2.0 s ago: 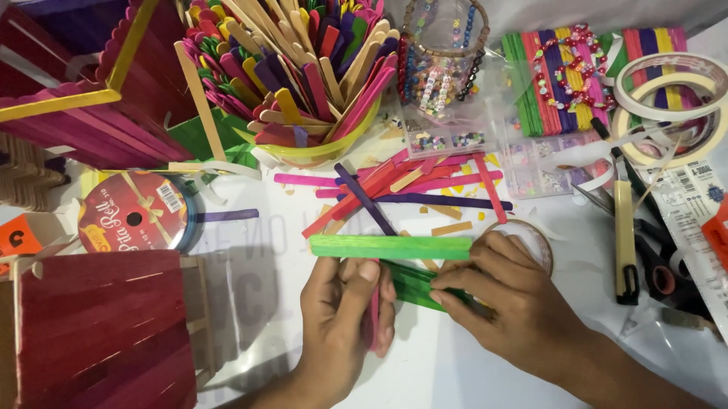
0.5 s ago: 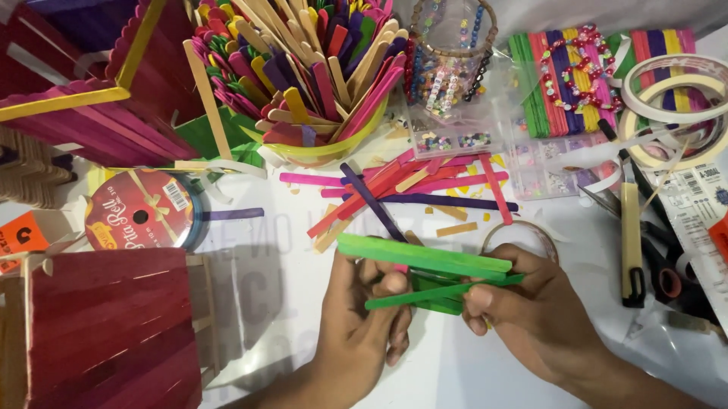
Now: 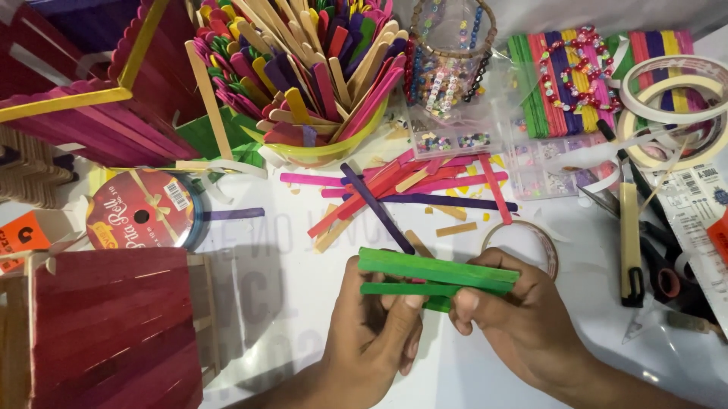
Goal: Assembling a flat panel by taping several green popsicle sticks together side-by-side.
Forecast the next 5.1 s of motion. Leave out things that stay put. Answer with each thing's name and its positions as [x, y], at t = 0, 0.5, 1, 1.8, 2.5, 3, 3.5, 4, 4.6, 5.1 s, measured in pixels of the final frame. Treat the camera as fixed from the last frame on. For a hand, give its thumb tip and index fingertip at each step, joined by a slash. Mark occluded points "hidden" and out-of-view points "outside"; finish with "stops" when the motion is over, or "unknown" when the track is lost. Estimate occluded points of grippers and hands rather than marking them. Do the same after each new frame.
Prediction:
green popsicle stick panel with pink crosspiece: [438, 269] [436, 270] [444, 282] [435, 272] [440, 272] [444, 273] [439, 281] stops
left hand: [417, 293]/[407, 286] [416, 291]/[414, 273] [420, 307]/[411, 263] [414, 294]/[431, 270] [426, 298]/[447, 324] [443, 324]/[434, 312] [421, 295]/[441, 299] [425, 296]/[427, 303] [421, 293]/[426, 302] [424, 294]/[434, 307]
right hand: [460, 298]/[470, 292] [463, 291]/[477, 290] [466, 294]/[474, 284] [465, 298]/[471, 286] [464, 294]/[474, 290] [466, 291]/[482, 296] [460, 296]/[472, 296] [458, 299]/[468, 295] [458, 296]/[463, 306] [455, 300]/[455, 305]

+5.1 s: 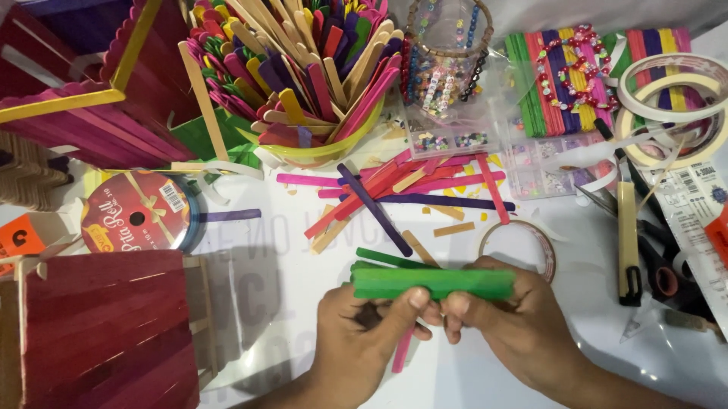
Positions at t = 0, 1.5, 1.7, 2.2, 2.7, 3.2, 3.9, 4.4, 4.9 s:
green popsicle stick panel with pink crosspiece: [433, 284] [452, 295] [406, 253] [422, 273] [404, 243] [368, 246] [390, 284] [399, 275] [403, 282]
green popsicle stick: hidden hidden hidden hidden [550, 174] [535, 280] [419, 253] [419, 257] [415, 269]
left hand: [422, 295]/[432, 308] [447, 319]/[427, 283] [405, 281]/[381, 252] [413, 296]/[399, 271] [396, 265]/[383, 233] [386, 258]/[380, 240] [422, 287]/[421, 280] [425, 290]/[418, 287] [428, 295]/[426, 292]
right hand: [453, 300]/[454, 306] [455, 313]/[450, 314] [497, 283]/[480, 286] [429, 298]/[431, 284] [552, 213]/[544, 218] [549, 312]/[537, 297] [455, 287]/[463, 293] [459, 289]/[471, 292] [452, 293]/[462, 296]

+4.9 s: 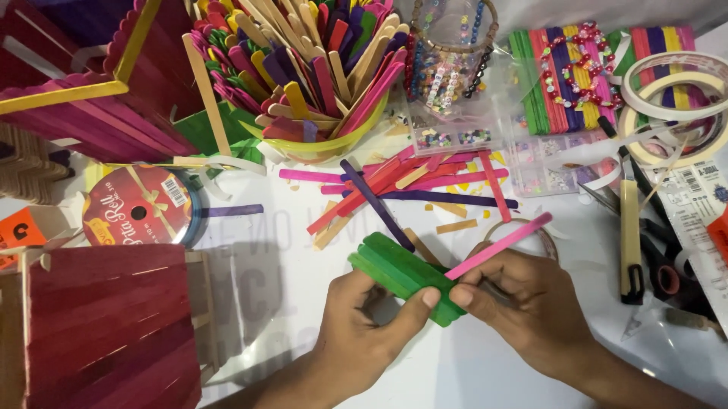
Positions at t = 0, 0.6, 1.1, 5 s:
left hand: [433, 292]/[430, 289] [429, 291]/[411, 300] [428, 289]/[418, 249] [431, 284]/[419, 282]

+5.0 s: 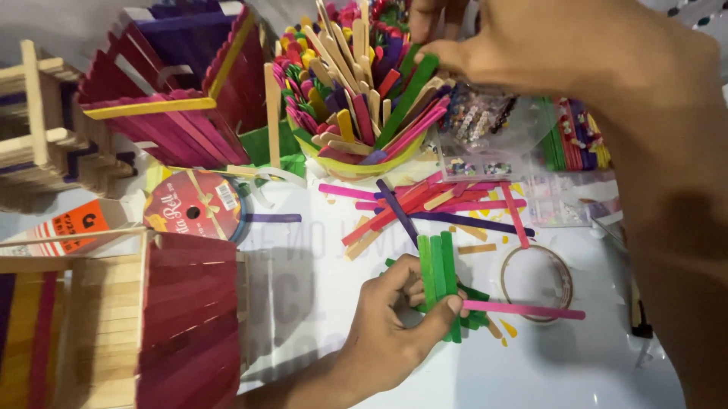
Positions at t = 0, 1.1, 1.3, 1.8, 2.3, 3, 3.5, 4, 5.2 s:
green popsicle stick panel with pink crosspiece: [439, 284] [438, 285] [439, 287] [437, 288] [438, 288] [442, 287] [439, 281] [418, 267] [431, 279]
green popsicle stick: hidden hidden hidden hidden hidden [400, 65] [438, 5] [499, 205] [445, 269]
left hand: [459, 298]/[446, 295] [458, 297]/[448, 288] [459, 298]/[449, 286] [459, 299]/[448, 289] [457, 298]/[447, 288] [462, 298]/[451, 288] [459, 293]/[446, 289] [432, 268]/[422, 256] [448, 285]/[424, 273]

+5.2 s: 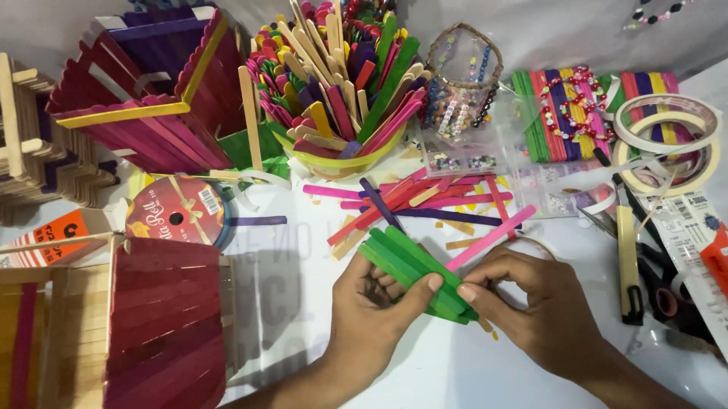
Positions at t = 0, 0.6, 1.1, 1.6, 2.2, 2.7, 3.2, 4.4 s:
green popsicle stick panel with pink crosspiece: [417, 274] [421, 272] [422, 274] [423, 279] [433, 283] [437, 283] [387, 259] [401, 262]
left hand: [434, 279]/[411, 268] [441, 282]/[422, 253] [444, 287]/[424, 257] [443, 289]/[435, 291] [451, 296]/[439, 307] [453, 300]/[435, 312] [402, 259]/[403, 263] [419, 266]/[406, 250]
right hand: [462, 289]/[465, 294] [461, 295]/[459, 296] [463, 303]/[465, 306] [464, 309]/[467, 304] [462, 305]/[467, 299] [467, 309]/[467, 296] [492, 280]/[480, 275] [510, 290]/[507, 280]

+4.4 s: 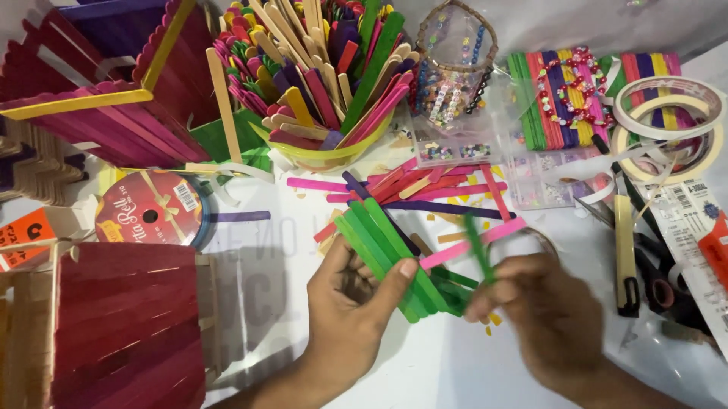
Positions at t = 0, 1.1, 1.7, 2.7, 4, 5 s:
green popsicle stick panel with pink crosspiece: [390, 259] [408, 283] stops
green popsicle stick: [479, 250] [428, 269] [425, 265] [430, 257] [423, 266] [426, 268]
left hand: [409, 263]/[395, 246] [432, 286]/[403, 277] [431, 284]/[422, 262] [429, 278]/[430, 267] [430, 282]/[428, 265] [434, 282]/[431, 277]
right hand: [505, 286]/[502, 275] [463, 287]/[468, 286] [459, 290]/[467, 288] [466, 287]/[474, 286] [458, 292]/[462, 287] [460, 292]/[466, 290]

